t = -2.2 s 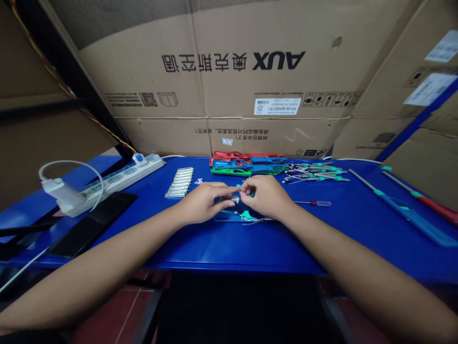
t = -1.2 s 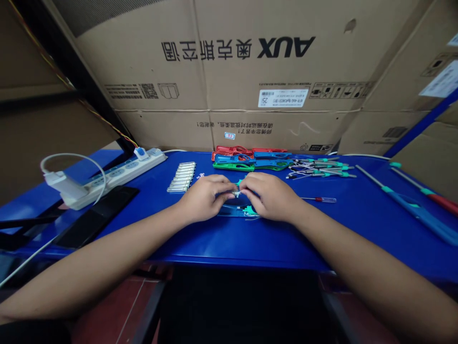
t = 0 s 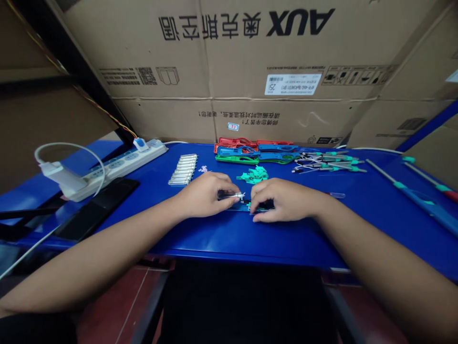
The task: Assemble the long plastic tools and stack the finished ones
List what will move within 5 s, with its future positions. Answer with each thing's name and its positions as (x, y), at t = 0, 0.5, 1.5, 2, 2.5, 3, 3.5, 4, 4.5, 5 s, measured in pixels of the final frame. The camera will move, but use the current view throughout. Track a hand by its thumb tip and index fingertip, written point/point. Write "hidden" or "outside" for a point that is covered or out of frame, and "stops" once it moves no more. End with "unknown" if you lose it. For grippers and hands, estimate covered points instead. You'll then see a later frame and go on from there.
long blue utility lighter: (249, 207) (248, 207) (249, 206) (250, 206) (248, 206) (248, 205) (247, 203) (250, 203) (244, 202) (240, 202)
left hand: (238, 199)/(241, 197) (236, 203)/(242, 201) (238, 203)/(243, 201) (240, 202)/(244, 201) (239, 202)/(244, 201) (239, 201)/(244, 201) (238, 201)/(243, 200) (237, 200)/(242, 199) (230, 193)/(236, 189) (215, 188)/(223, 189)
right hand: (256, 220)/(253, 217) (250, 203)/(246, 207) (250, 203)/(247, 207) (247, 200)/(246, 205) (250, 200)/(247, 203) (248, 199)/(246, 203) (248, 198)/(244, 202) (249, 195)/(245, 196) (242, 194)/(241, 196) (241, 198)/(240, 201)

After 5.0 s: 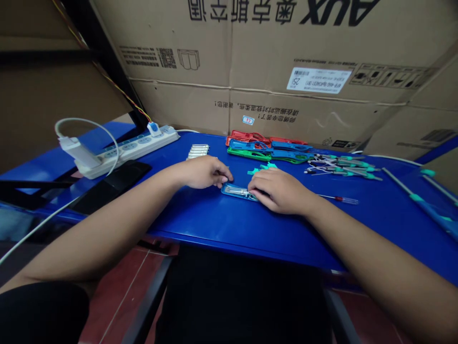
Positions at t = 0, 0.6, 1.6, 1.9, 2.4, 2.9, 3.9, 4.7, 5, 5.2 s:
long blue utility lighter: (252, 196) (251, 198) (266, 199) (280, 206) (275, 204) (274, 205) (283, 205) stops
small silver gas cartridge: (236, 191) (239, 196) (246, 197) (252, 199) (254, 199) hidden hidden (246, 200) stops
left hand: (226, 180)/(233, 182) (242, 196)/(238, 191) (250, 197)/(242, 193) (256, 198)/(250, 192) (262, 209)/(269, 207) (261, 209)/(267, 208) (259, 209)/(265, 207) (236, 145)/(232, 153) (241, 150)/(236, 156) (245, 157)/(246, 151)
right hand: (252, 192)/(251, 195) (248, 194)/(248, 196) (275, 194)/(273, 196) (298, 186)/(294, 188) (284, 213)/(277, 211) (285, 212)/(277, 212) (307, 172)/(301, 173) (301, 161)/(300, 159) (311, 154)/(306, 153) (316, 148)/(310, 148)

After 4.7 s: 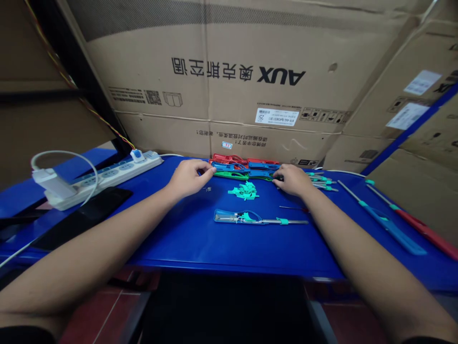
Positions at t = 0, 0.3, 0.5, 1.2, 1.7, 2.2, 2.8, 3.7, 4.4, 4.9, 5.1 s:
long blue utility lighter: (259, 220) (259, 220) (259, 220) (259, 220) (248, 219) (247, 219) (247, 219) (256, 218) (256, 211) (248, 205) (248, 182)
blue plastic handle cover: (242, 170) (243, 172) (246, 173) (240, 208) (239, 216) (237, 216) (238, 217) (241, 217) (247, 211) (243, 204) (237, 192)
left hand: (216, 170)/(212, 176) (219, 174)/(216, 179) (224, 180)/(225, 174) (238, 221)/(239, 204) (231, 223)/(235, 215) (227, 227)/(234, 215) (229, 228)/(234, 215) (231, 215)/(233, 212) (243, 213)/(238, 210) (242, 207)/(236, 208) (240, 186)/(235, 190)
right hand: (274, 179)/(273, 178) (280, 173)/(278, 173) (282, 169)/(279, 169) (247, 221)/(241, 206) (244, 230)/(239, 213) (247, 225)/(239, 211) (246, 226)/(239, 212) (272, 217)/(270, 211) (265, 212)/(263, 209) (256, 206)/(249, 203) (260, 190)/(257, 186)

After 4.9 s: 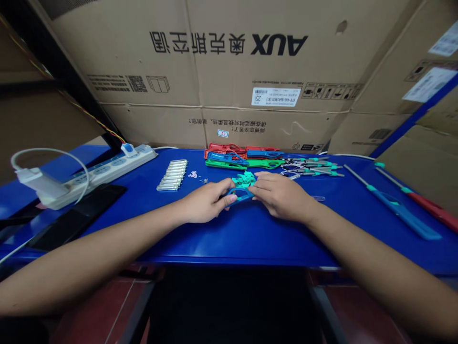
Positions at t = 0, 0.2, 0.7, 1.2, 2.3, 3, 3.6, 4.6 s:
long blue utility lighter: (245, 195) (245, 171) (228, 169) (225, 174) (220, 206) (223, 202) (223, 202) (246, 205)
blue plastic handle cover: (240, 195) (232, 182) (238, 184) (237, 185) (233, 203) (243, 202) (243, 202) (252, 205)
left hand: (239, 198)/(233, 199) (235, 176)/(231, 180) (234, 165)/(231, 165) (229, 164)/(230, 169) (203, 162)/(200, 168) (198, 176)/(196, 180) (252, 164)/(254, 166) (257, 212)/(258, 202)
right hand: (254, 196)/(247, 193) (257, 178)/(254, 175) (239, 199)/(248, 205) (236, 193)/(230, 178) (239, 209)/(226, 200) (276, 173)/(267, 158) (255, 170)/(251, 170) (265, 200)/(262, 204)

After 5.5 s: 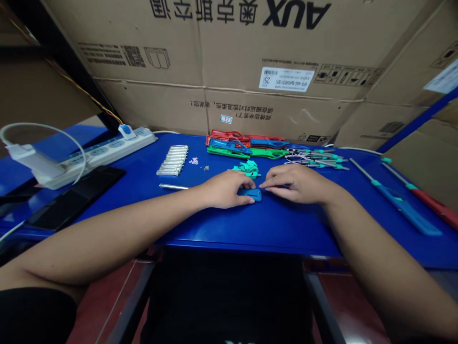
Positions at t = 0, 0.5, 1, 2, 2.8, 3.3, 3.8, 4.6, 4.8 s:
left hand: (255, 202)/(256, 191) (254, 201)/(255, 192) (252, 204)/(255, 193) (256, 209)/(253, 196) (256, 208)/(250, 197) (257, 210)/(256, 194) stops
right hand: (268, 190)/(258, 192) (268, 195)/(257, 196) (267, 194)/(256, 196) (259, 194)/(262, 195) (256, 195)/(260, 197) (265, 195)/(260, 194) (265, 204)/(260, 198) (278, 200)/(266, 189) (306, 189)/(304, 181)

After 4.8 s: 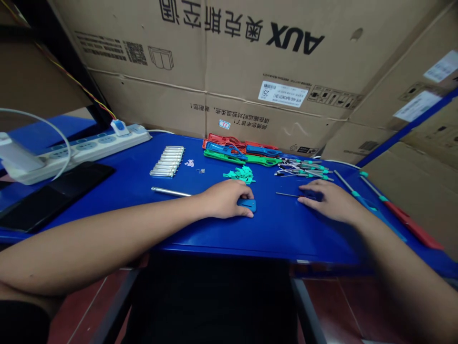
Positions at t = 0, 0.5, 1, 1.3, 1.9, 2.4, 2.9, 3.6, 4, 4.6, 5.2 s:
long blue utility lighter: (245, 204) (244, 203) (244, 203) (244, 204) (244, 203) (245, 211) (244, 205) (245, 213) (245, 213) (244, 207) (246, 214)
blue plastic handle cover: (248, 204) (248, 204) (248, 204) (248, 204) (248, 204) (249, 213) (248, 214) (247, 214) (247, 214) hidden hidden
small red-handled screwdriver: (304, 196) (300, 181) (274, 183) (271, 183) (261, 181) (261, 170) (264, 189) (267, 188) (266, 189) (264, 193) (261, 195)
left hand: (252, 217)/(252, 201) (252, 217)/(252, 201) (253, 216)/(252, 202) (252, 216)/(253, 201) (251, 215)/(256, 202) (261, 208)/(252, 212) (260, 215)/(262, 210) (259, 206)/(262, 214) (258, 207)/(258, 217) (259, 215)/(259, 217) (261, 210)/(264, 215)
right hand: (296, 197)/(294, 190) (291, 182)/(280, 184) (279, 185)/(267, 191) (278, 186)/(266, 191) (262, 185)/(254, 182) (259, 180)/(260, 178) (250, 183)/(278, 189) (269, 184)/(264, 183) (266, 188)/(267, 182) (266, 187)/(271, 185) (263, 183)/(277, 184)

